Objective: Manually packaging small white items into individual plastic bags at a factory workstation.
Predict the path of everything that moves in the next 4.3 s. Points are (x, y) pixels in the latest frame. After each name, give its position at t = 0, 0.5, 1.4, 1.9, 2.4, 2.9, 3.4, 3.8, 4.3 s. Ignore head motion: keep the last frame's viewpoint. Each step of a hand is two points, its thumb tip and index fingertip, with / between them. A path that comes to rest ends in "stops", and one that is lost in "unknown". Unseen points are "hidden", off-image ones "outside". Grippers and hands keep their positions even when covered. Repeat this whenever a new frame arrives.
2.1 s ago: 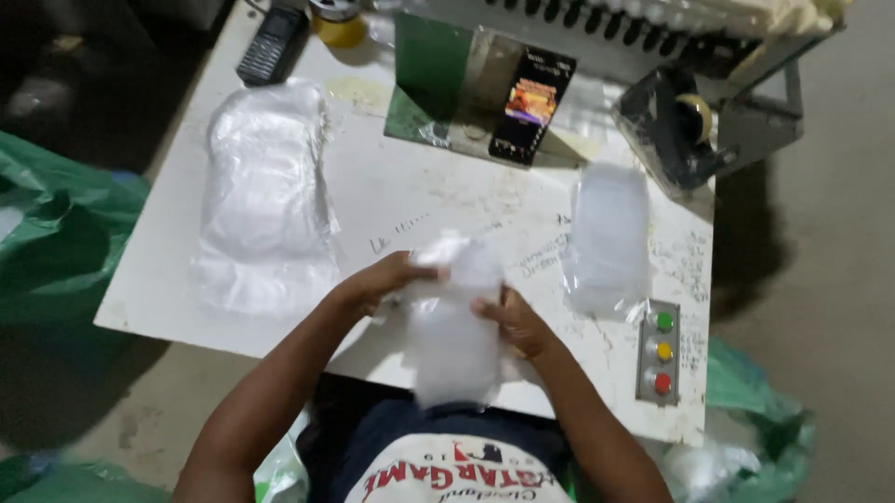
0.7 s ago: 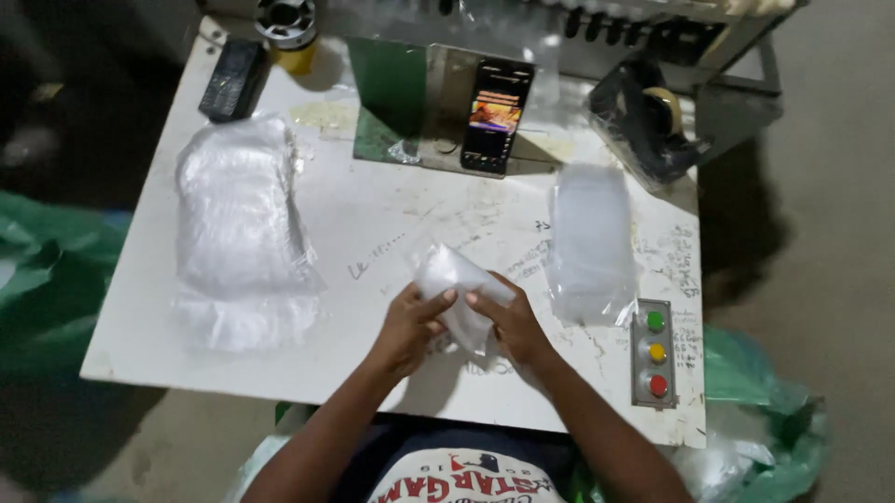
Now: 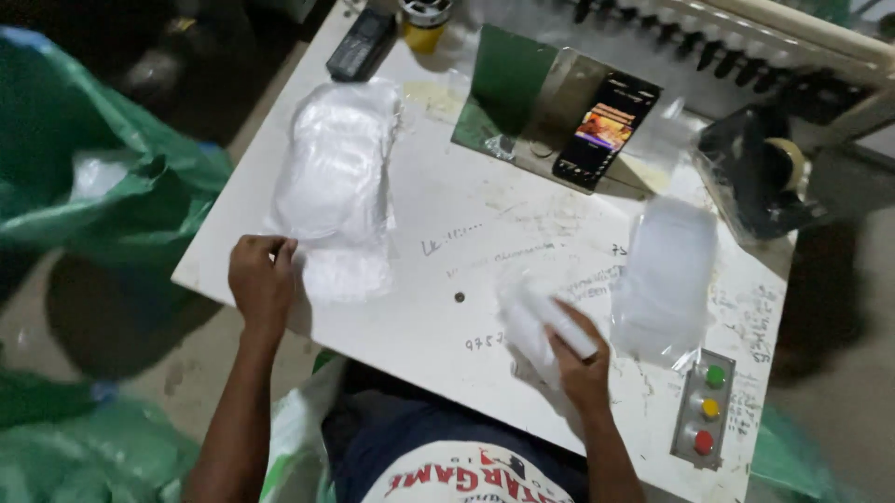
bundle of translucent white plastic bags: (543, 330) (726, 367) (560, 336) (590, 317) (588, 271) (515, 284) (538, 274) (577, 303) (506, 358)
clear plastic packaging bag: hidden (548, 335) (540, 327) (582, 304) (588, 271) (515, 284) (545, 276) (577, 303) (506, 358)
left hand: (290, 244)/(285, 244) (528, 283)/(553, 303) (519, 322)/(517, 295) (539, 304)/(543, 304) (583, 339)/(589, 337) (502, 326)/(511, 286) (501, 286)/(508, 248) (566, 296)/(562, 299) (505, 326)/(511, 298)
right hand: (549, 330)/(556, 302) (713, 369)/(750, 364) (574, 356)/(584, 325) (600, 319)/(613, 306) (592, 316)/(577, 313) (602, 255)/(593, 245) (481, 258)/(497, 215) (562, 316)/(590, 267) (524, 346)/(538, 324)

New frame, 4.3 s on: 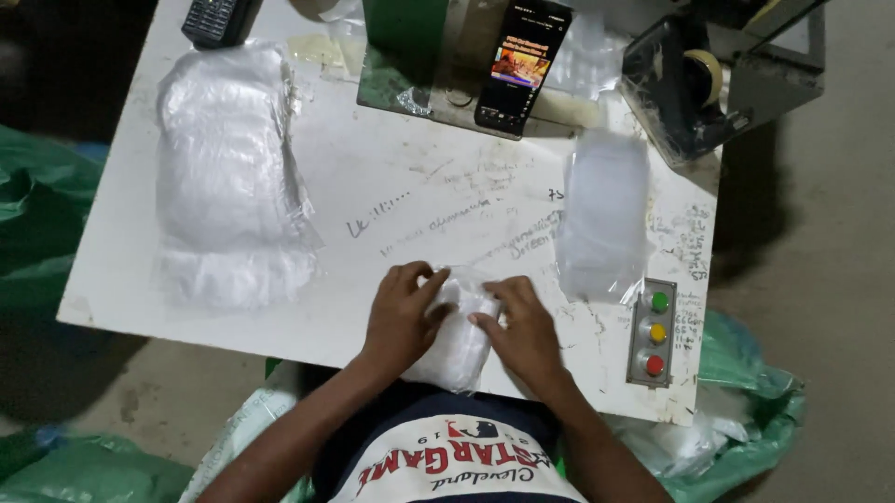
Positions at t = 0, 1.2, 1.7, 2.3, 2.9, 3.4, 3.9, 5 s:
bundle of translucent white plastic bags: (454, 333) (478, 375) (443, 249) (460, 257) (417, 204) (385, 167) stops
bundle of translucent white plastic bags: (604, 215) (604, 215) (604, 215) (604, 215) (604, 215) (571, 232) (553, 259) (510, 263)
clear plastic packaging bag: (454, 333) (478, 375) (443, 249) (460, 257) (417, 204) (385, 167) stops
left hand: (447, 302)/(447, 272) (472, 331)/(467, 342) (448, 272)/(441, 265) (487, 292)/(488, 294) (370, 180)/(370, 181) (443, 252)/(418, 210) (545, 250)/(529, 235) (500, 277)/(503, 279)
right hand: (471, 318)/(481, 292) (492, 342)/(488, 336) (729, 93)/(714, 108) (554, 251)/(541, 262) (625, 214)/(625, 204) (569, 235)/(589, 227) (547, 266)/(573, 244) (540, 323)/(511, 284)

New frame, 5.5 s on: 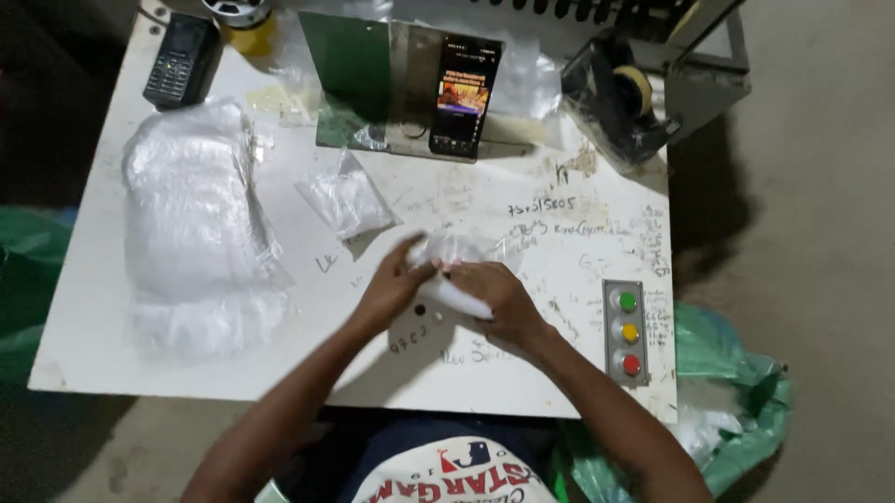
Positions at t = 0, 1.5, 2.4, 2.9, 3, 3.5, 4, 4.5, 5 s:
bundle of translucent white plastic bags: (461, 277) (552, 317) (504, 308) (501, 265) (474, 251) (446, 299) (443, 274) (475, 337) (467, 366)
clear plastic packaging bag: hidden (485, 301) (486, 302) (495, 258) (471, 249) (445, 297) (445, 275) (480, 340) (470, 368)
left hand: (451, 261)/(428, 234) (423, 262)/(471, 289) (451, 299)/(449, 303) (480, 281)/(481, 274) (495, 287)/(498, 282) (463, 326)/(465, 291) (452, 291)/(456, 252) (465, 289)/(470, 291) (460, 331)/(459, 331)
right hand: (458, 310)/(448, 275) (565, 337)/(563, 314) (512, 308)/(518, 292) (503, 287)/(500, 269) (497, 279)/(494, 271) (478, 292)/(460, 291) (427, 261)/(438, 208) (491, 347)/(492, 310) (478, 327)/(475, 323)

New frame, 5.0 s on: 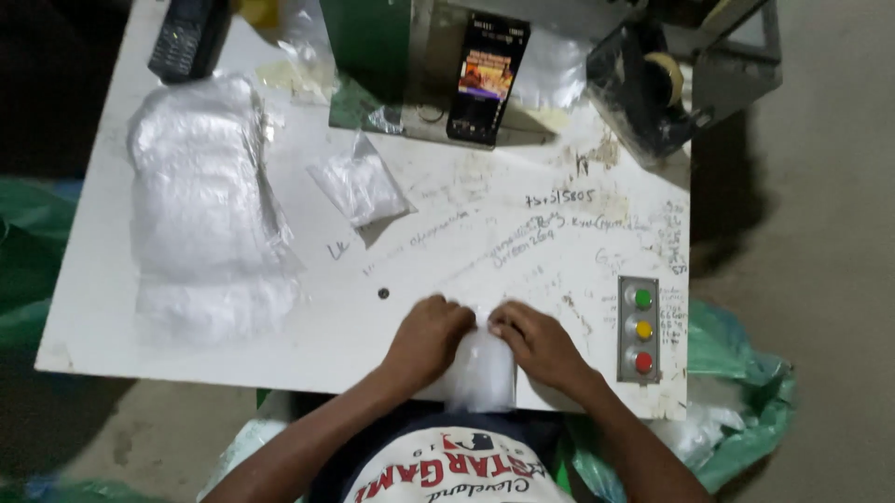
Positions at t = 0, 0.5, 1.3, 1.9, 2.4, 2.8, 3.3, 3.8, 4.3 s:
bundle of translucent white plastic bags: (361, 184) (361, 184) (361, 184) (361, 184) (346, 179) (479, 287) (705, 406) hidden hidden
bundle of translucent white plastic bags: (480, 363) (485, 384) (431, 271) (464, 275) (358, 167) (479, 282) (706, 401) hidden hidden
clear plastic packaging bag: (361, 184) (361, 184) (361, 184) (361, 184) (346, 179) (479, 287) (705, 406) hidden hidden
clear plastic packaging bag: (480, 363) (485, 384) (431, 271) (464, 275) (358, 167) (479, 282) (706, 401) hidden hidden
left hand: (471, 325)/(470, 325) (487, 360)/(478, 338) (435, 302)/(430, 286) (463, 297)/(460, 295) (324, 178)/(304, 193) (453, 276)/(440, 252) (463, 286)/(464, 276) (399, 159)/(399, 175) (394, 166)/(396, 180)
right hand: (490, 322)/(487, 318) (496, 362)/(497, 365) (705, 134)/(707, 144) (470, 279)/(481, 300) (362, 196)/(382, 147) (492, 280)/(510, 259) (685, 432)/(703, 433) (438, 285)/(435, 247) (339, 360)/(307, 294)

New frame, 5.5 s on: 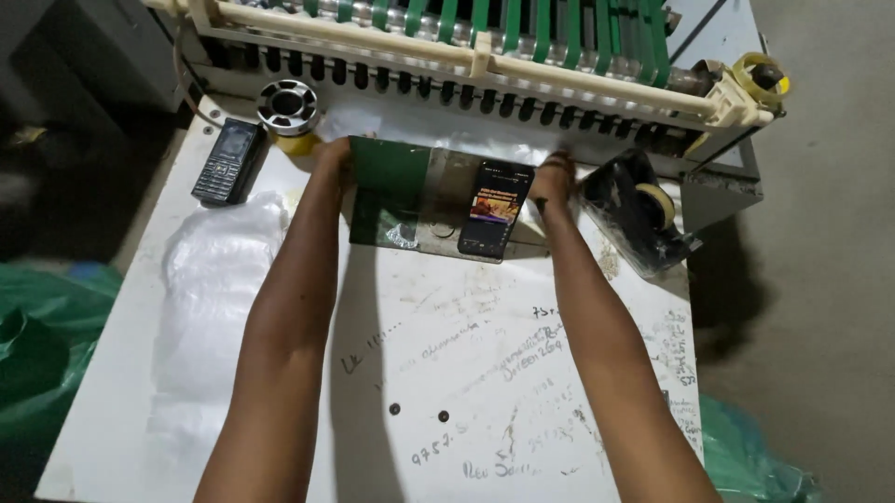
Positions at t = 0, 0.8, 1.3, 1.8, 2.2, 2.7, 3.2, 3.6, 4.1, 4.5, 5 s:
bundle of translucent white plastic bags: hidden (451, 441) (478, 398) (451, 387) (447, 398) (477, 420) (589, 414) (521, 442) (544, 443) (483, 425) (472, 377)
clear plastic packaging bag: hidden hidden hidden hidden hidden (234, 409) (435, 406) (480, 417) (473, 401) (476, 425) (466, 372)
left hand: (364, 128)/(355, 146) (450, 407)/(442, 385) (444, 428)/(453, 397) (437, 380)/(427, 348) (444, 396)/(430, 378) (237, 396)/(214, 398) (402, 415)/(412, 394) (430, 389)/(450, 396) (450, 406)/(447, 393) (449, 417)/(457, 399) (496, 410)/(498, 405)
right hand: (524, 162)/(538, 167) (465, 454)/(467, 388) (506, 381)/(504, 343) (454, 455)/(459, 389) (449, 416)/(450, 392) (482, 433)/(491, 402) (582, 420)/(600, 405) (516, 464)/(513, 439) (541, 444)/(544, 416) (515, 441)/(497, 425) (501, 408)/(497, 392)

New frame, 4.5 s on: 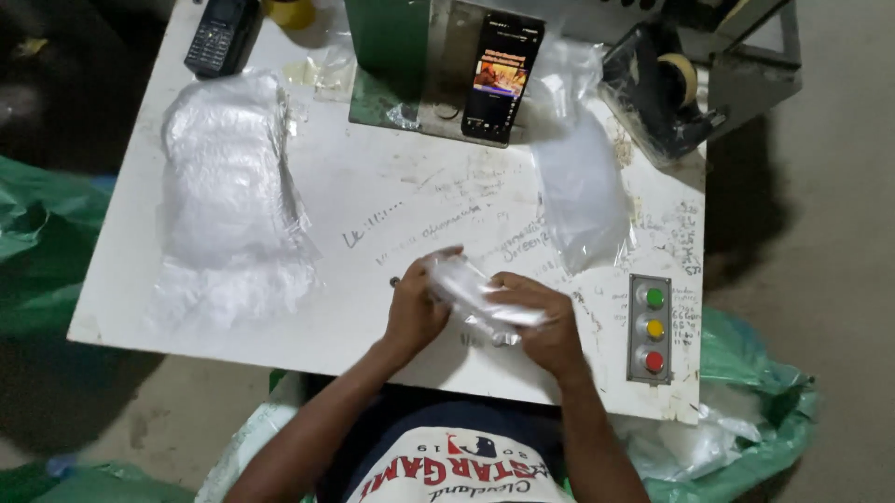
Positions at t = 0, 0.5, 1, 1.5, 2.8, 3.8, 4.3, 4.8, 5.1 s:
bundle of translucent white plastic bags: (482, 298) (473, 245) (444, 263) (459, 264) (475, 369) (429, 269) (448, 272) (429, 245) (384, 188)
clear plastic packaging bag: (475, 298) (467, 240) (444, 263) (459, 264) (475, 369) (429, 269) (448, 272) (429, 245) (384, 188)
left hand: (450, 291)/(458, 273) (495, 275)/(496, 269) (467, 305)/(474, 285) (456, 271)/(468, 236) (471, 340)/(465, 328) (423, 297)/(423, 278) (472, 298)/(477, 293) (396, 237)/(403, 221) (366, 230)/(332, 201)
right hand: (513, 314)/(496, 296) (499, 276)/(497, 263) (474, 266)/(456, 279) (446, 232)/(459, 189) (489, 343)/(489, 332) (717, 89)/(707, 106) (598, 226)/(596, 227) (516, 252)/(510, 248) (570, 189)/(625, 152)

